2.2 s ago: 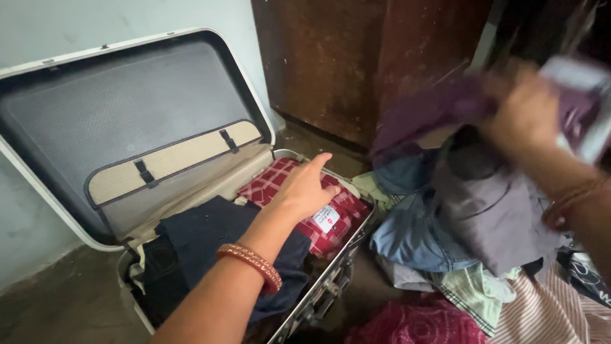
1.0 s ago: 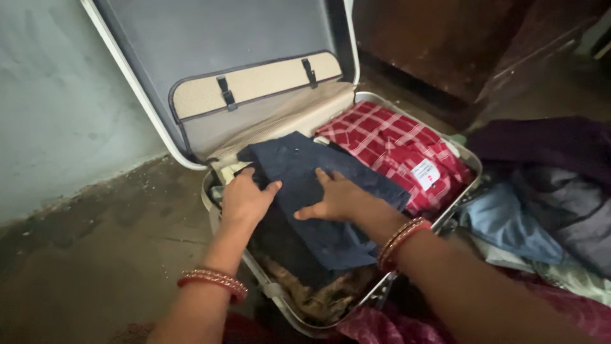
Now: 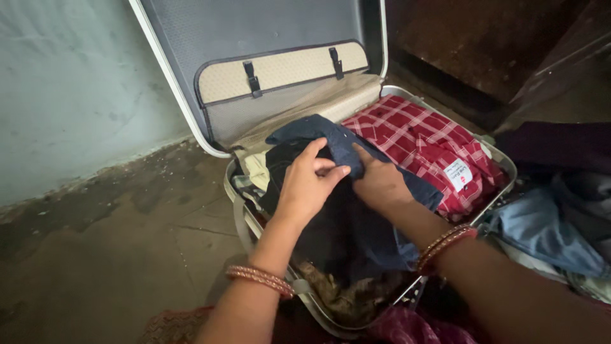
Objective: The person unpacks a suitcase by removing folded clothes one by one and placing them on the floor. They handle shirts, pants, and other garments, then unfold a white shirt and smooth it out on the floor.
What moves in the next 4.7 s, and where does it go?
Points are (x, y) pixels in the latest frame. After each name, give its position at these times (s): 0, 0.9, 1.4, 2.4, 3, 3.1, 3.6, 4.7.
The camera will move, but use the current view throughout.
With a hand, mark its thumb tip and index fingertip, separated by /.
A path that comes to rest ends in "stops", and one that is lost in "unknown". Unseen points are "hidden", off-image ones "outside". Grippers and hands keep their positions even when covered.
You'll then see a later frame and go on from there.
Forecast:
folded navy and black garments: (344, 201) (379, 211) (505, 188) outside outside stops
folded cream trousers: (258, 169) (258, 169) (258, 169) (258, 169) (258, 169) (258, 169) (320, 188) (370, 167)
left hand: (346, 169)/(324, 141) (331, 189)/(266, 186) (474, 120)/(443, 124) outside (416, 216)/(387, 176) (413, 229)/(388, 188) (382, 247)/(367, 211) (383, 129)/(376, 129)
right hand: (359, 183)/(358, 142) (409, 179)/(405, 141) (509, 162)/(523, 123) outside (512, 198)/(504, 160) (473, 209)/(462, 175) (400, 245)/(386, 225) (452, 174)/(422, 185)

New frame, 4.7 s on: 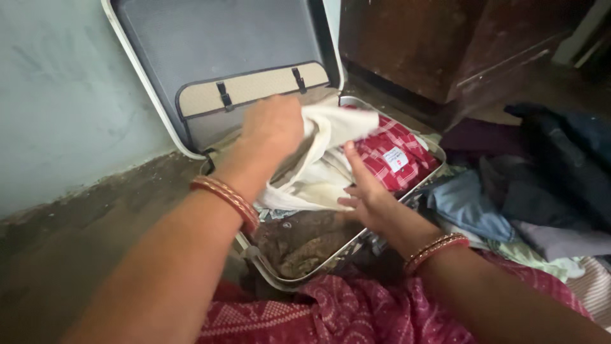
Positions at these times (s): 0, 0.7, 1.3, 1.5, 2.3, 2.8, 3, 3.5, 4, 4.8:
folded cream trousers: (315, 158) (433, 61) outside outside (589, 143) (557, 137) stops
black and white plaid shirt: (277, 214) (277, 214) (277, 214) (277, 214) (277, 214) (277, 214) (250, 171) (259, 161) (259, 166) (266, 174)
left hand: (294, 118)/(294, 120) (415, 21)/(420, 16) outside outside (477, 126)/(492, 78) (318, 163)/(324, 135) (291, 175)/(291, 147) (276, 181)/(276, 156) (281, 204)/(275, 168) (267, 177)/(272, 179)
right hand: (351, 149)/(352, 167) outside/(414, 42) outside outside (486, 117)/(506, 97) (324, 175)/(325, 157) (302, 190)/(302, 170) (289, 214)/(294, 171) (289, 219)/(294, 166) (292, 215)/(298, 169)

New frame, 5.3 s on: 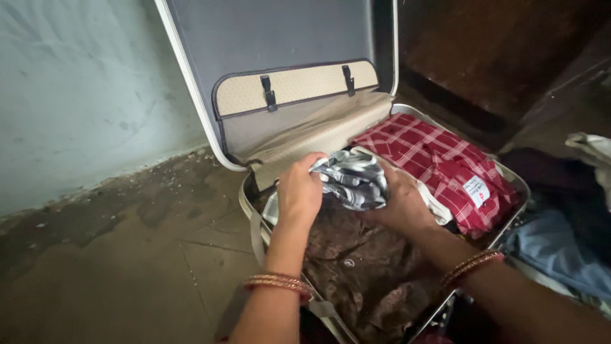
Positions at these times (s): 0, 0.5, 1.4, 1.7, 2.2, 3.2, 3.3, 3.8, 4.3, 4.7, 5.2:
black and white plaid shirt: (344, 180) (357, 188) outside outside (586, 167) stops
left hand: (314, 174)/(323, 157) (334, 167)/(303, 137) outside/(576, 135) (603, 161)/(532, 164) (454, 176)/(429, 178) (383, 257)/(355, 220) stops
right hand: (364, 218)/(381, 161) (390, 184)/(390, 154) outside outside (500, 209)/(495, 173) (408, 216)/(421, 166) (409, 229)/(418, 169) (417, 215)/(412, 170) (423, 228)/(412, 172) (416, 208)/(408, 173) (408, 218)/(410, 174)

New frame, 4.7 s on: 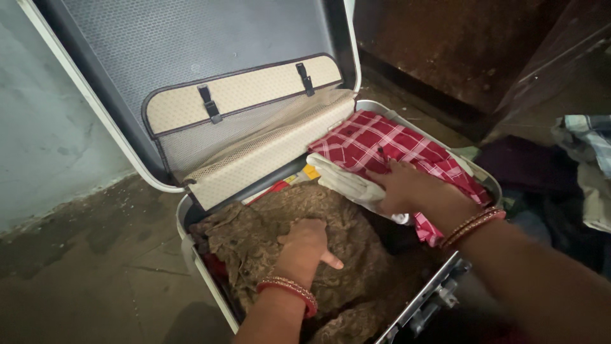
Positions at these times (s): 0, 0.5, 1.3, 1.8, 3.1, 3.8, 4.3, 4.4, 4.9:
red checked shirt bundled with off-white garment: (396, 164) (396, 164) (397, 169) (397, 171) (403, 129) (565, 151) hidden hidden outside
left hand: (339, 268)/(320, 224) (337, 268)/(319, 224) (337, 268)/(319, 226) (336, 269)/(318, 228) (391, 172)/(334, 170) (402, 158)/(406, 163) outside outside (497, 259)/(478, 205)
right hand: (373, 209)/(366, 170) (362, 223)/(369, 171) (373, 200)/(371, 162) (380, 202)/(367, 163) (426, 146)/(423, 109) outside unknown

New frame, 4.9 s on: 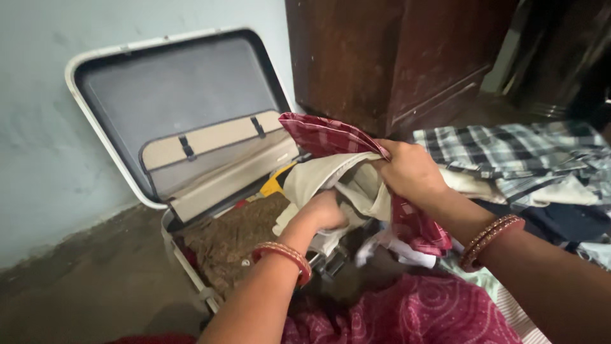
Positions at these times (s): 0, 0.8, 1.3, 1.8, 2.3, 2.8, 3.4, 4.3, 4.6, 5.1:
red checked shirt bundled with off-white garment: (358, 177) (358, 158) (505, 25) (533, 155) (509, 141) stops
black garment with pale stitching: (284, 178) (284, 178) (284, 178) (284, 178) (284, 178) (284, 178) (317, 177) (333, 152) (386, 120) (538, 67)
left hand: (348, 219)/(343, 194) (330, 168)/(328, 158) (475, 47)/(472, 40) (407, 165)/(416, 166) (344, 191)/(353, 183) (309, 233)/(307, 205) (308, 228)/(292, 196) (332, 130)/(346, 96) (355, 109)/(371, 72) (390, 105)/(402, 85)
right hand: (373, 159)/(372, 141) (391, 153)/(388, 129) outside (523, 183)/(517, 160) (385, 190)/(382, 159) (332, 236)/(327, 193) (339, 200)/(345, 189) (380, 106)/(348, 142) (392, 73)/(385, 69) (529, 2)/(544, 1)

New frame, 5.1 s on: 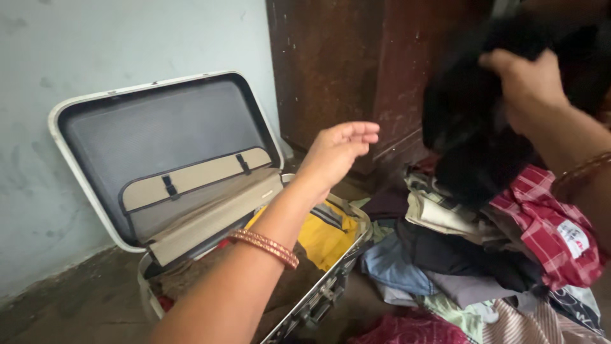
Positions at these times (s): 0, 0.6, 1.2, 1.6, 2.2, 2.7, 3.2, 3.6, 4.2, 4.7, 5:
black garment with pale stitching: (496, 115) (526, 153) (544, 194) (541, 208) hidden hidden hidden hidden hidden hidden hidden
brown patterned garment: hidden hidden hidden hidden (255, 295) (248, 296) (248, 294) (246, 288) (219, 259) (219, 233) (248, 197)
left hand: (367, 148)/(377, 129) (418, 169)/(424, 158) (419, 178)/(424, 170) (349, 194)/(354, 186) (261, 318)/(246, 281) (257, 332)/(247, 284) (258, 335)/(247, 286) (257, 333)/(244, 284) (259, 306)/(209, 242) (260, 287)/(190, 221) (228, 235)/(205, 197)
right hand: (484, 57)/(497, 56) (470, 186)/(504, 183) (453, 207)/(488, 177) (366, 215)/(373, 195) (295, 303)/(294, 262) (276, 296)/(304, 253) (280, 295)/(307, 275) (290, 292)/(303, 275) (243, 251)/(244, 240) (218, 202)/(221, 192) (228, 182)/(236, 174)

